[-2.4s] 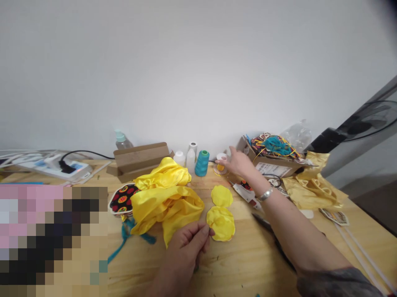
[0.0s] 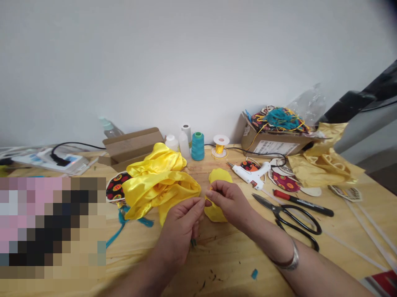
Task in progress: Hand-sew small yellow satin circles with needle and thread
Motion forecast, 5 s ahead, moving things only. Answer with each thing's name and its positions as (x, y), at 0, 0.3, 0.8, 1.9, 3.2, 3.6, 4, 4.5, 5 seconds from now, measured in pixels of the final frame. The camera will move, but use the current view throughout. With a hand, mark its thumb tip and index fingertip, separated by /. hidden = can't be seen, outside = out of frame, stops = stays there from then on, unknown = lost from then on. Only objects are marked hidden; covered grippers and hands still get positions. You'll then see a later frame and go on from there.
teal fabric strip: (194, 241) (195, 242) (201, 222) (208, 238) (196, 241) (195, 239) (202, 216) (214, 221) (198, 242)
short yellow cord: (206, 198) (207, 194) (209, 195) (210, 209) (206, 203) (209, 194) (213, 187) (222, 204) (213, 196)
left hand: (206, 199)/(210, 205) (207, 200)/(208, 207) (209, 202)/(210, 213) (204, 201)/(212, 198) (207, 202)/(211, 211) (208, 202)/(212, 216) (211, 205)/(214, 214) (194, 199)/(200, 189) (213, 206)/(217, 216)
right hand: (205, 192)/(210, 199) (205, 190)/(210, 197) (205, 192)/(214, 201) (207, 219)/(214, 223) (267, 178)/(277, 222) (203, 202)/(207, 208) (208, 191)/(218, 200) (214, 212)/(220, 215) (210, 201)/(217, 209)

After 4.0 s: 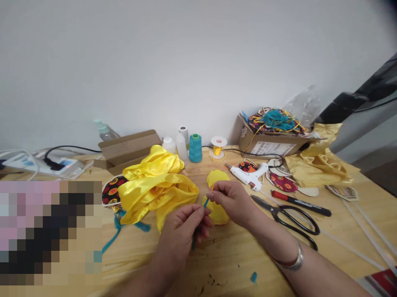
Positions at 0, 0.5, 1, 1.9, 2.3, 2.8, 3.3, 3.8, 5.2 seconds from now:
teal fabric strip: (200, 219) (212, 225) (196, 246) (206, 206) (206, 204) (205, 205) (205, 207) (213, 227) (182, 235)
short yellow cord: (211, 190) (219, 207) (211, 199) (208, 198) (209, 195) (209, 197) (209, 199) (218, 220) (185, 184)
left hand: (209, 208)/(212, 217) (192, 202)/(198, 192) (211, 209)/(215, 218) (207, 207)/(209, 223) (206, 206)/(210, 213) (206, 207)/(210, 221) (205, 207)/(209, 225) (215, 226)/(223, 241) (187, 193)/(191, 188)
right hand: (206, 194)/(216, 203) (212, 215)/(218, 218) (207, 204)/(215, 212) (206, 200)/(210, 209) (207, 197)/(212, 205) (206, 199)/(210, 207) (209, 181)/(208, 194) (180, 163)/(177, 164) (210, 179)/(216, 184)

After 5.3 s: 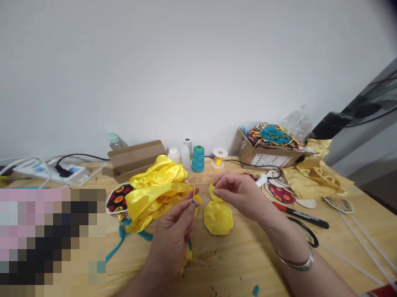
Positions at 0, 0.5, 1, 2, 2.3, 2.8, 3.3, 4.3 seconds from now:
short yellow cord: (194, 193) (207, 198) (201, 195) (197, 193) (196, 192) (199, 194) stops
sewing needle with thread: (211, 191) (208, 204) (238, 170) (217, 195) (238, 166) (201, 208) (210, 202) (209, 206)
left hand: (197, 203)/(199, 201) (207, 211)/(210, 212) (202, 205)/(205, 207) (199, 204)/(203, 205) (200, 203)/(202, 203) (203, 206)/(204, 206) stops
right hand: (214, 192)/(218, 197) (208, 202)/(210, 206) (237, 169)/(239, 171) (218, 192)/(222, 200) (240, 164)/(237, 170) (203, 211)/(197, 189) (212, 201)/(214, 207) (211, 206)/(210, 209)

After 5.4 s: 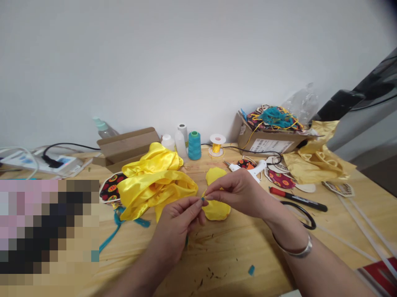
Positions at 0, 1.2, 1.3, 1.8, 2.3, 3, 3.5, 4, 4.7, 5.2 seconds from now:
teal fabric strip: (187, 239) (189, 237) (187, 234) (194, 194) (195, 194) (213, 212) (197, 195) (193, 193) stops
short yellow cord: (204, 194) (207, 189) (202, 187) (198, 185) (199, 185) (203, 189) (206, 192) (200, 190) (197, 184) (197, 186)
sewing needle with thread: (205, 198) (204, 196) (201, 195) (199, 200) (200, 203) (207, 203) (201, 196) (197, 200) (195, 205) (191, 209)
left hand: (206, 200)/(208, 207) (203, 199)/(204, 208) (199, 196)/(200, 209) (196, 193)/(198, 202) (195, 194)/(197, 203) (212, 210)/(210, 229) (197, 197)/(200, 208) (192, 193)/(195, 202) stops
right hand: (207, 196)/(204, 199) (203, 195)/(204, 200) (202, 195)/(203, 200) (202, 200)/(202, 206) (204, 202)/(203, 208) (208, 199)/(209, 204) (202, 195)/(206, 201) (201, 200)/(200, 208) (197, 205)/(202, 213) (197, 208)/(202, 216)

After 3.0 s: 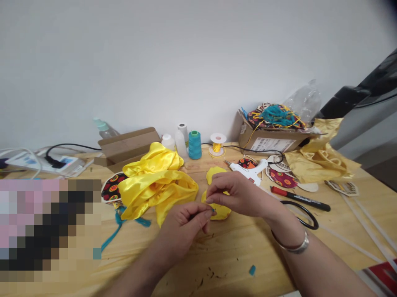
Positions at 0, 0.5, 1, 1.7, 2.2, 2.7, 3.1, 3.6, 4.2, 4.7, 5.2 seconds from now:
teal fabric strip: (213, 211) (197, 194) (193, 192) (192, 193) (193, 194) (209, 206) (185, 235) (183, 231) (183, 232) stops
sewing needle with thread: (207, 202) (201, 196) (197, 200) (195, 205) (191, 208) (204, 200) (202, 196) (195, 192) stops
left hand: (212, 210)/(210, 229) (197, 196)/(200, 208) (192, 192)/(195, 202) (192, 191)/(192, 203) (193, 194)/(194, 203) (209, 208)/(209, 226) (200, 198)/(201, 208) (193, 191)/(195, 198) (197, 194)/(198, 208) (198, 194)/(201, 202) (196, 193)/(199, 203)
right hand: (208, 199)/(209, 204) (202, 195)/(206, 201) (201, 200)/(200, 208) (197, 204)/(202, 212) (197, 208)/(203, 215) (205, 197)/(205, 204) (200, 197)/(200, 198) (195, 193)/(191, 192) (196, 190)/(196, 193) (195, 191)/(200, 198) (195, 192)/(199, 198)

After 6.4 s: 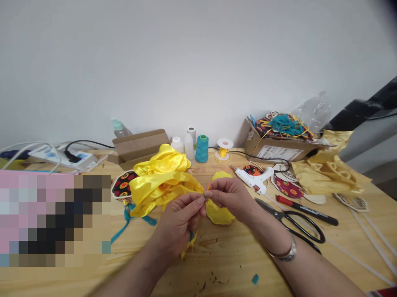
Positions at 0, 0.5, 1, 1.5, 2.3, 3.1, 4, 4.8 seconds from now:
teal fabric strip: (192, 234) (198, 193) (198, 194) (194, 206) (188, 231) (186, 229) stops
short yellow cord: (207, 188) (200, 183) (200, 187) (201, 186) (202, 185) (199, 186) hidden hidden
sewing needle with thread: (205, 195) (201, 195) (201, 199) (208, 196) (205, 197) (205, 196) (199, 204) (196, 211)
left hand: (205, 198)/(206, 203) (198, 192)/(199, 202) (198, 195)/(201, 196) (208, 207)/(216, 204) (201, 195)/(202, 199) (198, 192)/(199, 195) (194, 189)/(197, 192) (197, 191)/(200, 191)
right hand: (203, 193)/(207, 199) (203, 196)/(198, 198) (209, 201)/(209, 206) (214, 193)/(211, 197) (206, 197)/(206, 201) (207, 196)/(203, 196) (203, 203)/(204, 215) (204, 212)/(207, 219)

